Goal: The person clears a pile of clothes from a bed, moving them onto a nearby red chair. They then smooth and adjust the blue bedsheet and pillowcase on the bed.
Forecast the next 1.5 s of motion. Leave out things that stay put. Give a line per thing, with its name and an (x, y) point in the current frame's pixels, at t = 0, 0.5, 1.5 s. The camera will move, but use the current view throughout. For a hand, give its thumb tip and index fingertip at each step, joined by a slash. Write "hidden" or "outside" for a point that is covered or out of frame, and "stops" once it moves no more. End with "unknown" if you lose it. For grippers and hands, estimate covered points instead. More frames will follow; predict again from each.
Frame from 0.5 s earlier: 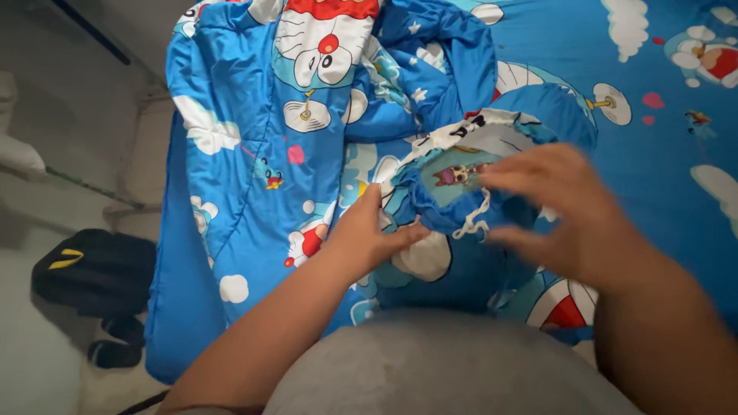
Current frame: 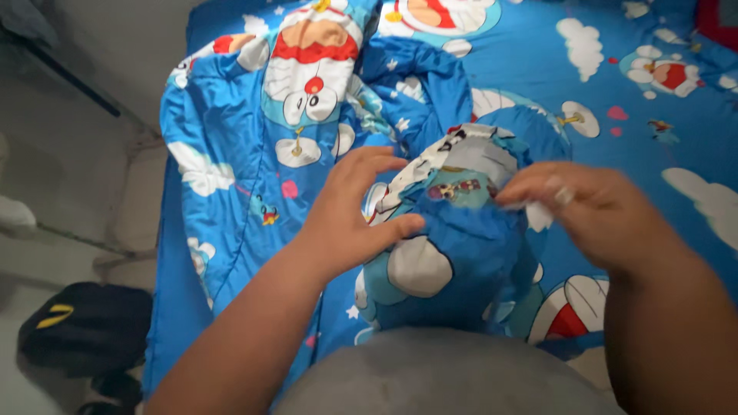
blue cartoon bolster pillow with drawstring cover: (450, 240) (463, 258) (450, 253)
left hand: (419, 228)/(401, 167) (509, 211)/(513, 210) (435, 216)/(430, 210)
right hand: (539, 187)/(515, 199) (710, 4)/(686, 69) (513, 226)/(510, 230)

